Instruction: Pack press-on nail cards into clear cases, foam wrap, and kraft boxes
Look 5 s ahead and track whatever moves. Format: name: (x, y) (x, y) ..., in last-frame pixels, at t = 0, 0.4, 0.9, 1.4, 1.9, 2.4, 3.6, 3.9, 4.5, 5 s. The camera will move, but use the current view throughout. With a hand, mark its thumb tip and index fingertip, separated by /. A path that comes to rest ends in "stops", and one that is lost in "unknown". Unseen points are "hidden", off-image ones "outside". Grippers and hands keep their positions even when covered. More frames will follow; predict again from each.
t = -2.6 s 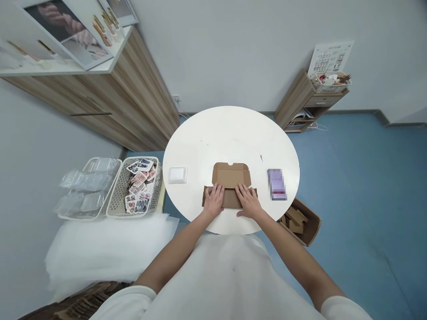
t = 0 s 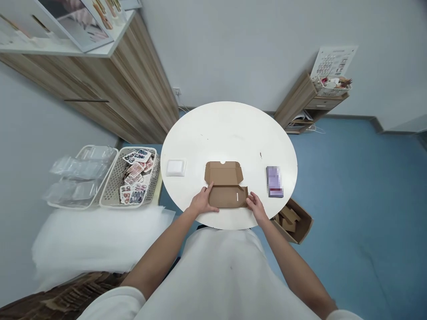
kraft cardboard mailer box: (225, 190) (224, 190) (224, 190) (224, 189) (230, 185) (237, 175) stops
white foam-wrapped case: (175, 167) (175, 167) (175, 167) (175, 167) (175, 167) (175, 167) (181, 170) (189, 177) (233, 181) (235, 179)
left hand: (218, 211)/(213, 183) (219, 212)/(213, 183) (219, 211)/(213, 183) (219, 209)/(207, 186) (221, 196)/(218, 189) unknown
right hand: (249, 198)/(252, 190) (239, 198)/(241, 195) (239, 199)/(240, 199) (235, 200)/(241, 197) (244, 198)/(245, 191) (249, 193)/(252, 183) (183, 172)/(187, 169) (191, 178)/(195, 177) (241, 186)/(242, 183) (241, 188)/(239, 182)

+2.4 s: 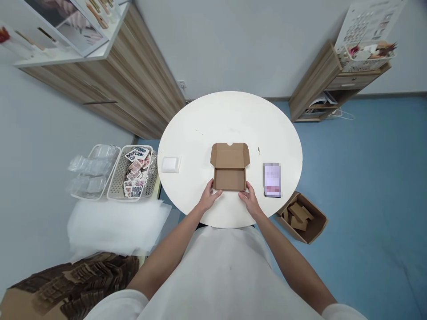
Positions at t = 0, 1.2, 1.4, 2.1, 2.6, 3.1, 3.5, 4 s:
kraft cardboard mailer box: (230, 173) (228, 171) (228, 171) (228, 171) (228, 171) (228, 171) (226, 172) (227, 184)
white foam-wrapped case: (170, 164) (176, 167) (183, 175) (224, 180) (228, 177) (226, 181) stops
right hand: (240, 193)/(247, 182) (175, 170)/(181, 167) (183, 176)/(189, 174) (231, 185)/(233, 182) (233, 187)/(232, 181) (251, 155)/(249, 156) (253, 159)/(241, 157) (255, 173)/(244, 171)

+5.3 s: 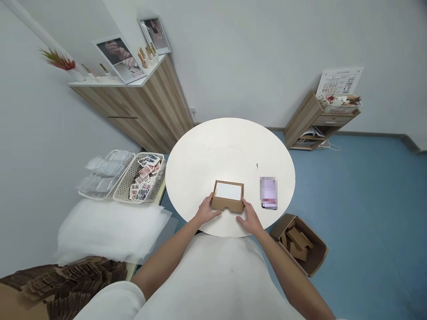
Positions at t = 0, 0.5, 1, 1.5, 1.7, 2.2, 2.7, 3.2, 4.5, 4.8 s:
kraft cardboard mailer box: (228, 196) (229, 195) (228, 194) (229, 194) (229, 194) (226, 202) (222, 207) (222, 206) (365, 266) (365, 266)
right hand: (239, 217)/(242, 198) (246, 194)/(244, 187) (247, 189)/(242, 193) (246, 194)/(244, 188) (245, 195)/(244, 191) (241, 207)/(242, 199) (232, 214)/(240, 206) (235, 205)/(243, 200) (364, 291)/(382, 299) (348, 276)/(360, 274)

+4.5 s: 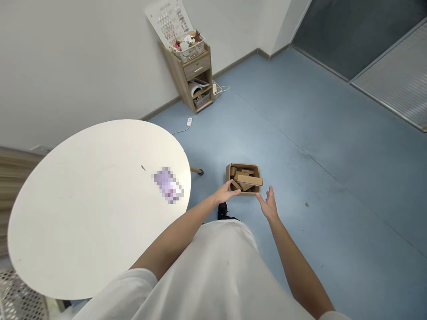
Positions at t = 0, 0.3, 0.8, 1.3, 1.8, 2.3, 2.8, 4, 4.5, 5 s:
dark blue press-on nail card: outside outside outside outside outside outside outside outside (52, 302) (87, 281)
left hand: (239, 192)/(234, 181) (214, 201)/(211, 194) (125, 261)/(128, 249) outside outside outside outside outside (37, 314)/(51, 307) (66, 288)/(79, 274)
right hand: (257, 194)/(270, 186) (246, 196)/(254, 184) (146, 242)/(148, 234) (81, 311)/(83, 303) outside outside outside outside outside/(74, 290) (79, 277)/(85, 264)

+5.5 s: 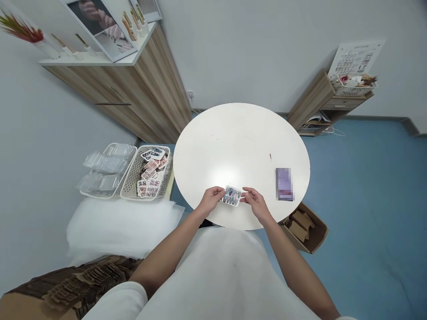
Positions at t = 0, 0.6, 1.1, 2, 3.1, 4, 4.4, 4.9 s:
dark blue press-on nail card: (232, 196) (215, 195) (191, 183) (189, 177) stops
left hand: (226, 192)/(226, 195) (208, 192)/(209, 192) (190, 188)/(186, 179) (185, 192)/(186, 182) (187, 193)/(183, 180) (173, 244)/(171, 230) (122, 236)/(114, 217) (72, 188)/(82, 184)
right hand: (245, 194)/(242, 189) (220, 202)/(223, 185) (195, 189)/(196, 177) (190, 193)/(191, 182) (196, 197)/(196, 183) (191, 218)/(185, 212) (144, 221)/(137, 216) (109, 178)/(108, 171)

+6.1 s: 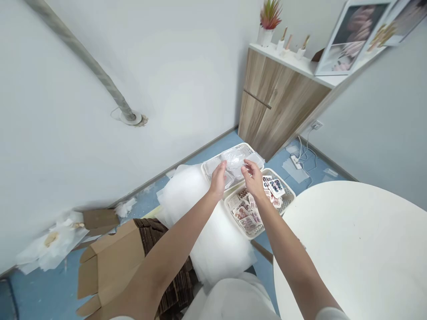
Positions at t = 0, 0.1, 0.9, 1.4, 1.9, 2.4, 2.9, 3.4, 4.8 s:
clear plastic case: (234, 166) (238, 177) outside outside outside outside outside outside outside
left hand: (222, 162)/(227, 160) (226, 172)/(230, 169) outside outside outside outside outside outside outside
right hand: (243, 168)/(244, 161) (247, 180)/(249, 171) outside outside outside outside outside outside outside

